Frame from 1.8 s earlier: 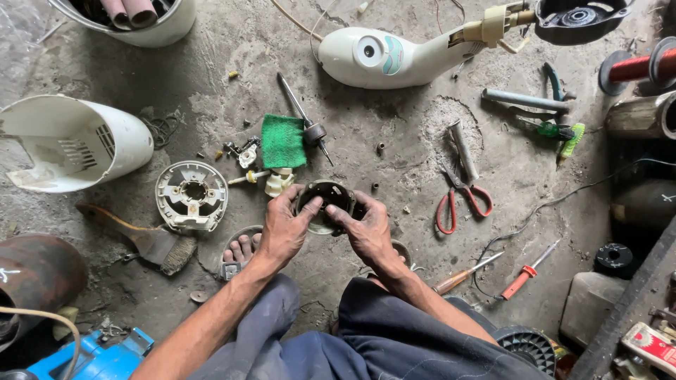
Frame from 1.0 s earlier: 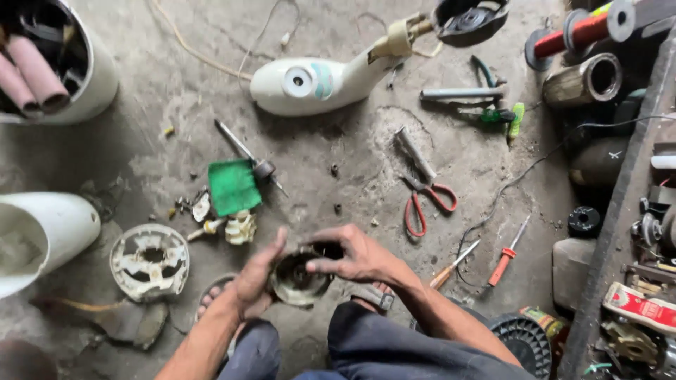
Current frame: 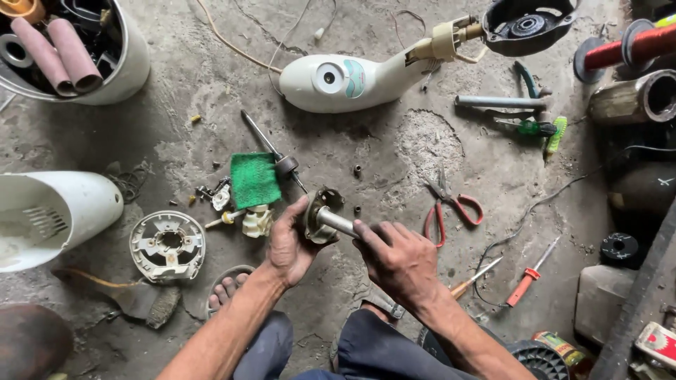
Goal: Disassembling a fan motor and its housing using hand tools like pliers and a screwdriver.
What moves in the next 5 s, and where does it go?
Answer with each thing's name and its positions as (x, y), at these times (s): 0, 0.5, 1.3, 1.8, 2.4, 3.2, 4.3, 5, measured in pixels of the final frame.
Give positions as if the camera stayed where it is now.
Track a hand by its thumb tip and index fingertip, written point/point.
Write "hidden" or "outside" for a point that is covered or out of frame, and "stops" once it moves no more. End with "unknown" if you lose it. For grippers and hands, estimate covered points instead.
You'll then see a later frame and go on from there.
round metal motor end cover: (321, 215) (324, 215) (353, 213) (355, 214) (358, 202) stops
teal-handled cutting pliers: (527, 83) (527, 83) (527, 83) (527, 83) (527, 83) (529, 102) (481, 117) (396, 195)
left hand: (302, 194)/(322, 193) (320, 204)/(327, 203) (381, 239)/(352, 178) (370, 233)/(361, 181) (368, 233)/(357, 176) (368, 237)/(359, 184) (374, 234)/(361, 169) (368, 229)/(362, 172)
right hand: (365, 236)/(357, 225) (357, 235)/(352, 221) (371, 203)/(362, 185) (373, 177)/(358, 181) (465, 125)/(467, 121) (524, 124)/(533, 108) (480, 136)/(492, 124) (411, 212)/(392, 214)

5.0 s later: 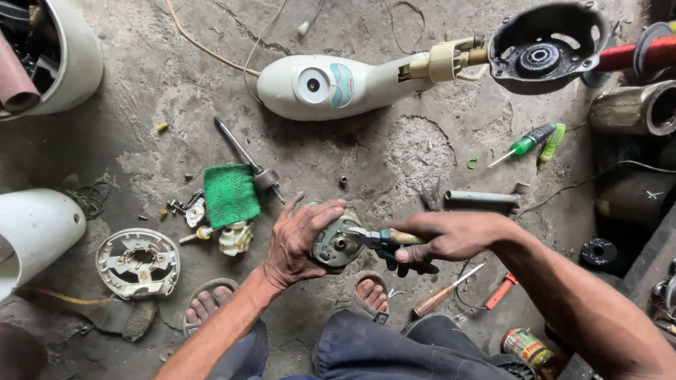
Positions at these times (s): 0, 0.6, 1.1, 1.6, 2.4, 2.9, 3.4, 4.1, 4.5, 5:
teal-handled cutting pliers: (380, 240) (370, 230) (379, 232) (365, 231) (367, 245) (347, 284) (354, 281) (354, 281) (360, 283) (356, 270)
left hand: (348, 275)/(344, 207) (347, 273)/(341, 205) (350, 268)/(342, 206) (351, 262)/(342, 203) (351, 260)/(341, 202) (350, 256)/(344, 207) (346, 255)/(343, 207) (350, 261)/(342, 209) stops
right hand: (397, 257)/(377, 248) (382, 241)/(400, 252) (391, 245)/(397, 243) (386, 240)/(369, 222) (382, 253)/(376, 232) (361, 289)/(345, 294) (370, 284)/(360, 298) (372, 284)/(366, 303) (380, 273)/(356, 295) (375, 281)/(368, 249)

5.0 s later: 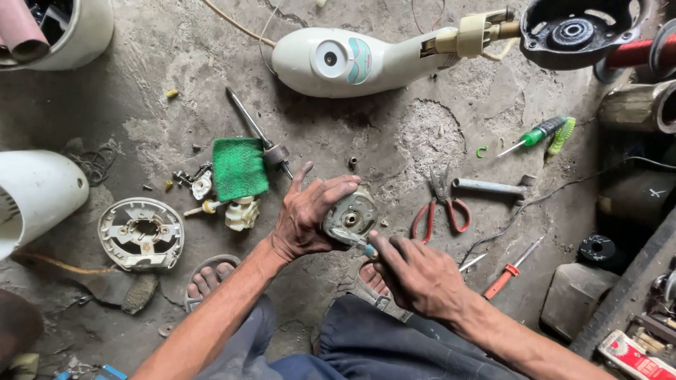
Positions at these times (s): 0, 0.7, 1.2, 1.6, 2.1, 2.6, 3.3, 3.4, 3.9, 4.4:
teal-handled cutting pliers: (365, 248) (370, 242) (395, 210) (385, 179) (381, 246) (378, 244) (392, 233) (399, 225) (391, 223) (414, 200)
left hand: (360, 240)/(356, 187) (357, 237)/(357, 185) (370, 241)/(353, 180) (367, 258)/(374, 184) (363, 257)/(366, 184) (360, 258)/(363, 186) (362, 254)/(364, 184) (362, 253)/(365, 183) (370, 254)/(365, 179) (366, 266)/(367, 180)
right hand: (381, 262)/(375, 230) (384, 259)/(380, 225) (358, 236)/(382, 215) (354, 230)/(372, 202) (406, 274)/(380, 258) (401, 254)/(384, 270) (415, 261)/(395, 245) (426, 250)/(416, 223) (419, 253)/(411, 222) (433, 225)/(434, 202)

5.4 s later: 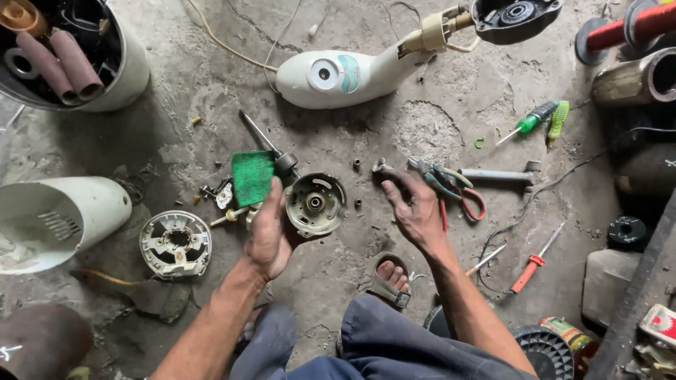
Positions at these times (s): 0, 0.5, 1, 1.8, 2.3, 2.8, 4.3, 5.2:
round metal motor end cover: (316, 204) (324, 242) (322, 254) (321, 248) (306, 252) (278, 264) stops
green scouring pad: (254, 177) (254, 177) (254, 177) (254, 177) (254, 177) (236, 123) (248, 124) (248, 124)
cream plastic gearbox housing: (254, 216) (254, 216) (254, 216) (254, 216) (254, 216) (254, 216) (216, 285) (251, 262)
plastic gear shaft with yellow ring: (229, 216) (229, 216) (229, 216) (229, 216) (229, 216) (229, 216) (235, 214) (259, 246)
left hand: (264, 180)/(294, 179) (331, 239)/(324, 226) (325, 250)/(318, 239) (323, 246)/(312, 236) (261, 253)/(257, 249) (231, 278)/(230, 271) (222, 307)/(182, 277) (257, 284)/(230, 248)
right hand: (382, 182)/(383, 171) (337, 233)/(333, 208) (337, 247)/(330, 220) (336, 248)/(331, 222) (317, 229)/(318, 209) (251, 154)/(239, 149) (205, 228)/(209, 222) (239, 256)/(234, 252)

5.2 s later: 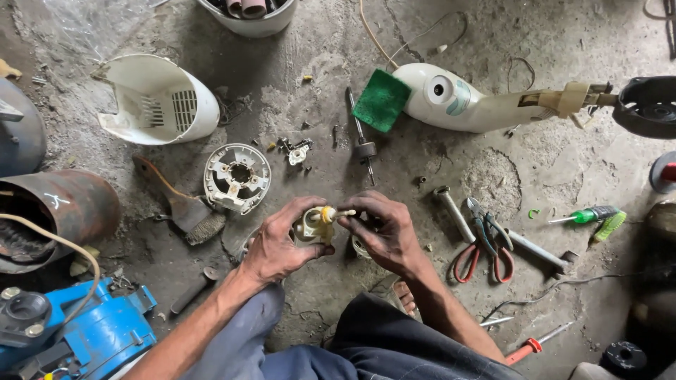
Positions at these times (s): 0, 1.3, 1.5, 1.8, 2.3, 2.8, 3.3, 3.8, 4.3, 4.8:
cream plastic gearbox housing: (315, 225) (309, 237) (306, 239) (297, 240) (282, 239) (288, 225) (295, 229) (294, 230) (296, 228) (298, 235)
plastic gear shaft with yellow ring: (331, 214) (311, 227) (309, 229) (295, 235) (278, 232) (286, 221) hidden hidden hidden hidden
small white gearbox lid: (298, 154) (298, 154) (298, 154) (298, 154) (302, 161) (300, 219) (296, 225) (295, 227) (297, 224) (294, 231)
left hand: (333, 248)/(326, 204) (319, 250)/(313, 216) (316, 251)/(309, 218) (308, 261)/(294, 218) (296, 256)/(274, 211) (304, 235)/(286, 199) (312, 245)/(297, 203) (314, 243)/(291, 204) (309, 242)/(291, 210) (299, 243)/(296, 216)
right hand: (340, 216)/(338, 210) (314, 226)/(322, 233) (311, 227)/(325, 236) (317, 202)/(312, 195) (299, 166)/(292, 158) (304, 219)/(303, 210) (292, 242)/(293, 202) (287, 240)/(286, 204) (289, 240)/(291, 201) (290, 249)/(289, 212)

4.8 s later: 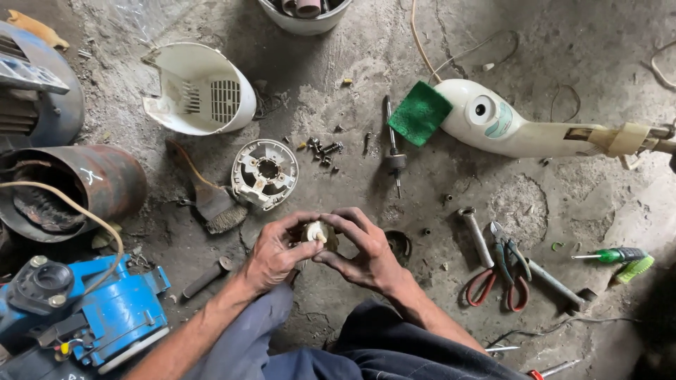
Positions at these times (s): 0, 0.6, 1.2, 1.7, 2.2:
cream plastic gearbox housing: (316, 235) (257, 230) (254, 238) (250, 244) (248, 246)
small white gearbox lid: (316, 232) (238, 226) (232, 231) (228, 237) (228, 239)
bunch of small screws: (323, 151) (318, 146) (304, 140) (315, 149) (315, 149)
left hand: (324, 246)/(324, 219) (249, 234)/(251, 208) (235, 243)/(239, 219) (228, 256)/(242, 221) (229, 258)/(238, 226)
right hand: (316, 251)/(322, 215) (335, 151)/(325, 139) (304, 142)/(303, 137) (339, 167)/(330, 154) (336, 204)/(322, 183)

